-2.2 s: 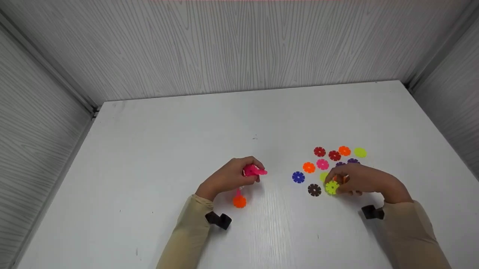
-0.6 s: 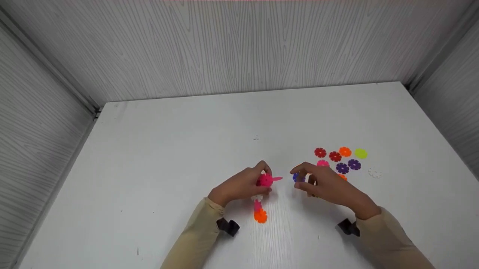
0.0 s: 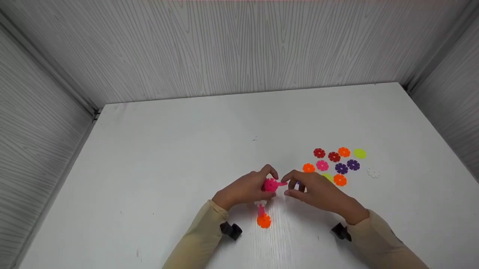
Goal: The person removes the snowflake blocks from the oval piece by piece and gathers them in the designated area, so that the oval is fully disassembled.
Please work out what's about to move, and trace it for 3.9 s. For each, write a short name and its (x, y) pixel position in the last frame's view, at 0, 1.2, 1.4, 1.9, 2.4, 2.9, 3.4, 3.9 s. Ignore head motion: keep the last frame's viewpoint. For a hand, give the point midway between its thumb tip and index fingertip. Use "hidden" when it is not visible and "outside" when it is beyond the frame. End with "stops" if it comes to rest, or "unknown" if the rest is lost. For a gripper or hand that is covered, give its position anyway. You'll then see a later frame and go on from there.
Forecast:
pink snowflake block: (282, 184) (290, 177) (309, 162) (337, 152) (348, 169) (357, 177) (357, 180) (357, 182)
pink snowflake block: (271, 185) (278, 177) (255, 161) (242, 155) (242, 153) (242, 152) (247, 157) (256, 163)
pink snowflake block: hidden hidden hidden (237, 159) (236, 159) (236, 158) (241, 161) (248, 166)
white snowflake block: (260, 203) hidden hidden hidden hidden hidden hidden (239, 169)
pink snowflake block: (261, 211) (259, 198) (242, 186) (228, 179) (229, 179) (229, 179) (229, 180) (234, 184)
orange snowflake block: (263, 221) (257, 210) (242, 197) (228, 189) (229, 188) (229, 188) (229, 189) (233, 192)
left hand: (273, 184) (277, 175) (256, 160) (242, 152) (242, 151) (239, 150) (244, 156) (249, 161)
right hand: (282, 186) (289, 180) (308, 167) (335, 150) (346, 165) (353, 171) (352, 171) (333, 160)

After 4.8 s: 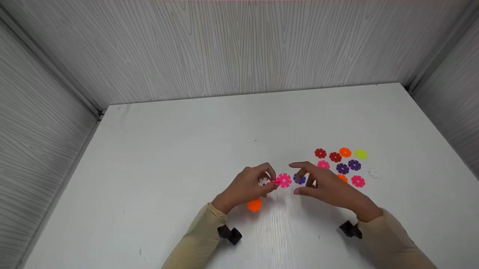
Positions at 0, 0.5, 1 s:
pink snowflake block: (284, 180) (288, 185) (292, 187)
right hand: (288, 176) (282, 185) (289, 184)

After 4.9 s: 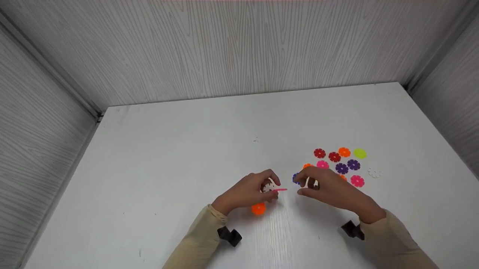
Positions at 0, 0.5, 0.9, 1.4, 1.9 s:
pink snowflake block: (280, 190) (283, 193) (285, 187) (288, 185) (300, 177)
right hand: (293, 186) (285, 191) (288, 186) (288, 185) (303, 177)

